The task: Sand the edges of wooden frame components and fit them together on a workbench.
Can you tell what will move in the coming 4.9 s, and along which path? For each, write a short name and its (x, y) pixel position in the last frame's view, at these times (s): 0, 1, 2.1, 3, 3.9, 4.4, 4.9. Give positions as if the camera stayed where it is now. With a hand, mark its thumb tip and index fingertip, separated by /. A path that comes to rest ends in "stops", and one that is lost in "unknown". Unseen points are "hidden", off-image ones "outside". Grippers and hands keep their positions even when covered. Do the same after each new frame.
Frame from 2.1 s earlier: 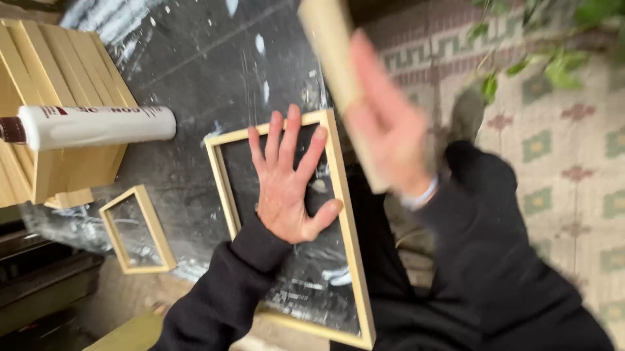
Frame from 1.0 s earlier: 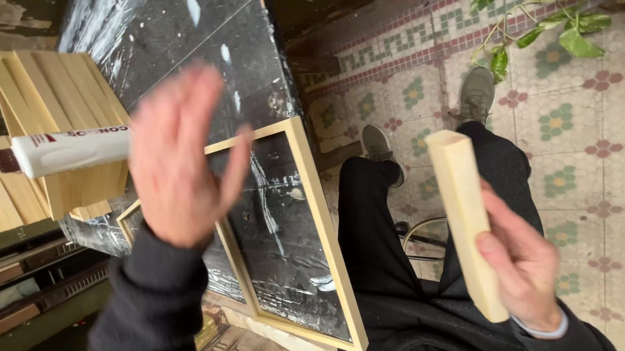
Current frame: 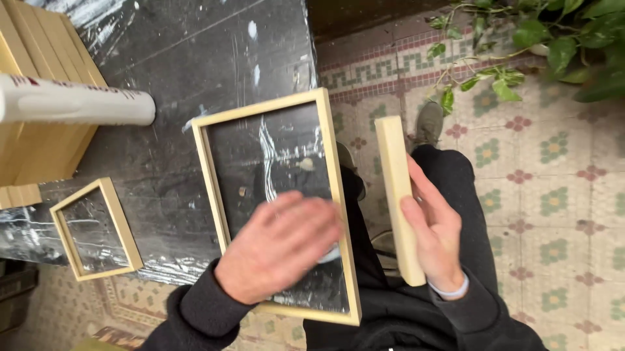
wooden sanding block: (399, 200) (403, 289) (367, 297) (360, 291) (349, 260) (349, 324) (353, 317)
large rectangular wooden frame: (276, 207) (256, 228) (256, 232) (255, 230) (248, 229) stops
left hand: (313, 232)/(329, 210) (252, 163)/(271, 148) (345, 321)/(332, 272) (349, 315)/(333, 267) (344, 317)/(338, 273) (339, 312)/(335, 270) (342, 311)/(336, 269)
right hand: (404, 198)/(409, 160) (410, 291)/(423, 244) (365, 305)/(381, 261) (357, 300)/(370, 253) (347, 273)/(361, 227) (350, 332)/(359, 285) (350, 324)/(359, 276)

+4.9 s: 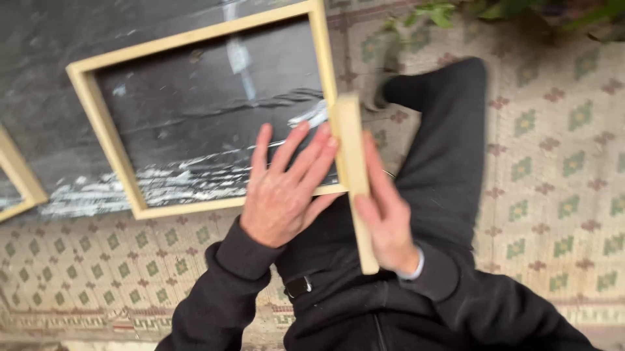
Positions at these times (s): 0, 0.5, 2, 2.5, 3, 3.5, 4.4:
wooden sanding block: (357, 183) (349, 137) (337, 68) (347, 141) (345, 166) (350, 141) (354, 104)
large rectangular wooden frame: (217, 112) (226, 112) (212, 122) (218, 123) (220, 125) (219, 126) (235, 115)
left hand: (337, 194)/(334, 138) (332, 197)/(331, 141) (335, 198)/(329, 140) (338, 201)/(329, 141) (339, 202)/(329, 142) (335, 203)/(333, 143) (330, 203)/(323, 151)
right hand: (354, 193)/(362, 138) (345, 151)/(358, 96) (335, 81)/(347, 12) (343, 147)/(362, 87) (344, 165)/(359, 109) (348, 152)/(359, 97) (349, 125)/(352, 60)

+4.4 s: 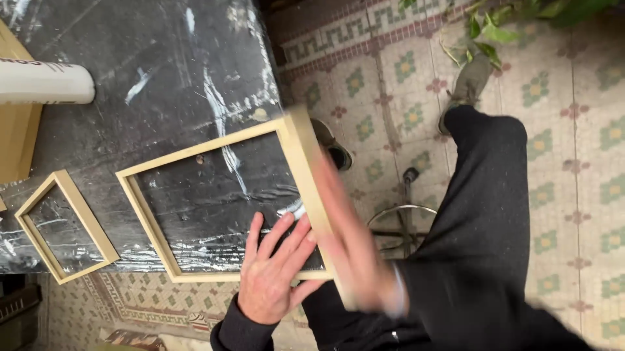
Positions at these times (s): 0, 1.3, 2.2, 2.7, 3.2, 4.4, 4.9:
wooden sanding block: (320, 205) (278, 128) (311, 163) (316, 242) (329, 262) (325, 263) (303, 271)
large rectangular wooden frame: (229, 203) (198, 221) (201, 215) (196, 219) (197, 218) stops
left hand: (324, 279)/(312, 231) (328, 280)/(312, 228) (334, 279)/(317, 224) (333, 281)/(309, 228) (337, 281)/(310, 226) (325, 280)/(305, 229) (325, 276)/(304, 227)
right hand: (318, 223)/(314, 165) (289, 136)/(284, 74) (298, 165)/(317, 98) (301, 269)/(335, 197) (319, 280)/(346, 210) (318, 284)/(341, 222) (315, 285)/(297, 245)

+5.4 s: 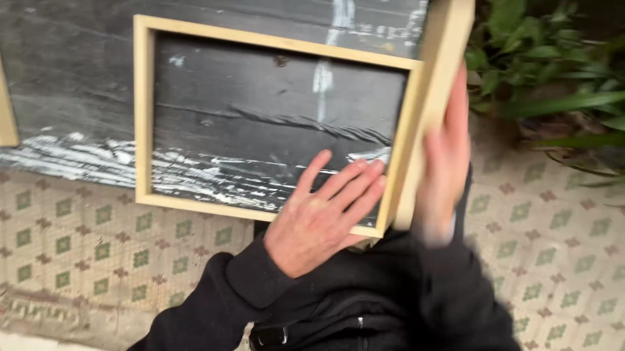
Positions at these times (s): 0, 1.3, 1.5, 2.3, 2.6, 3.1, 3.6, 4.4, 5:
wooden sanding block: (432, 109) (475, 135) (458, 188) (469, 213) (443, 189) (437, 198) (454, 209) (410, 233) (407, 232)
large rectangular wooden frame: (273, 125) (293, 123) (295, 126) (408, 128) (408, 128) (408, 128) (341, 165) (335, 102) (330, 106)
left hand: (361, 242)/(382, 176) (357, 247)/(379, 176) (357, 243)/(375, 190) outside (400, 238)/(424, 155) (312, 76)/(348, 5) (267, 73)/(264, 58) (238, 80)/(225, 75) (362, 251)/(382, 233)
right hand: (434, 125)/(459, 73) (473, 148)/(501, 109) (457, 197)/(474, 165) (468, 214)/(481, 184) (448, 197)/(458, 157) (445, 210)/(448, 168) (464, 219)/(467, 177) (409, 251)/(426, 203) (407, 249)/(423, 203)

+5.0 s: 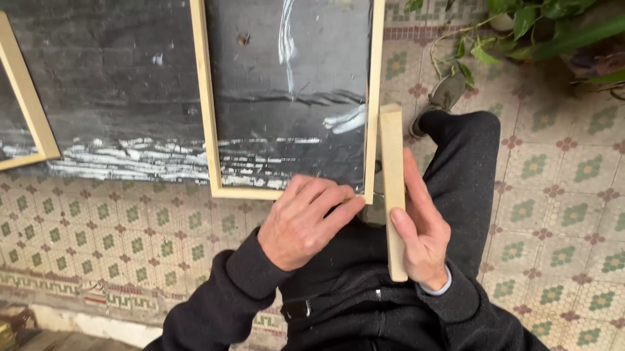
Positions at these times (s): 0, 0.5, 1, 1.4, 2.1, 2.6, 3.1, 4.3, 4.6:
wooden sanding block: (394, 193) (386, 147) (382, 196) (373, 198) (394, 24) outside outside outside (396, 76)
large rectangular wooden frame: (288, 78) (288, 74) (292, 79) (281, 79) (287, 76) (296, 67) (281, 84) (267, 93) (264, 98)
left hand: (344, 215)/(359, 195) (348, 205)/(364, 159) (367, 206)/(366, 138) (361, 202)/(359, 140) (355, 209)/(362, 143) (351, 210)/(365, 144) (340, 221)/(358, 160) (333, 224)/(328, 180) (321, 210)/(328, 182)
right hand: (394, 210)/(409, 162) (389, 165)/(407, 113) (381, 201)/(404, 149) (373, 194)/(398, 140) outside outside outside outside (393, 89)/(411, 28)

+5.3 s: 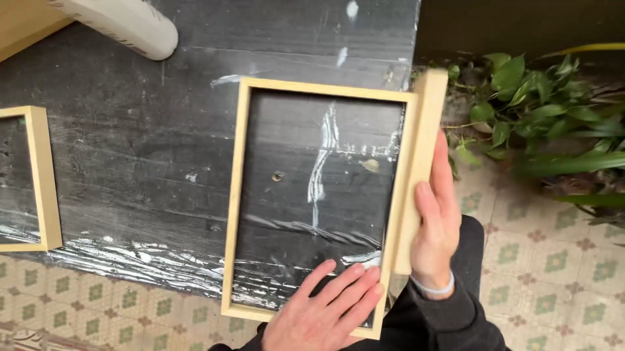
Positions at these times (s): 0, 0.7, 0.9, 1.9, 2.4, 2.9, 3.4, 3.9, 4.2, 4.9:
wooden sanding block: (420, 171) (422, 166) (426, 136) (421, 149) (404, 245) (387, 332) (399, 292) (410, 229) (393, 338) (391, 219)
large rectangular wooden frame: (316, 207) (320, 204) (319, 198) (319, 191) (314, 199) (311, 204) (314, 204) (316, 203) (314, 207) (323, 202)
left hand: (356, 331)/(377, 282) (360, 341)/(379, 285) (360, 341)/(380, 284) (361, 335)/(381, 280) (358, 332)/(377, 274) (364, 339)/(377, 276) (361, 338)/(376, 277) (360, 334)/(384, 276) (351, 328)/(374, 274) (343, 322)/(367, 269)
right hand: (422, 182)/(438, 129) (425, 179)/(448, 124) (431, 146)/(450, 93) (421, 161)/(435, 108) (401, 289)/(424, 213) (390, 350)/(411, 275) (391, 318)/(421, 260) (411, 241)/(429, 201) outside/(409, 295) (396, 218)/(405, 179)

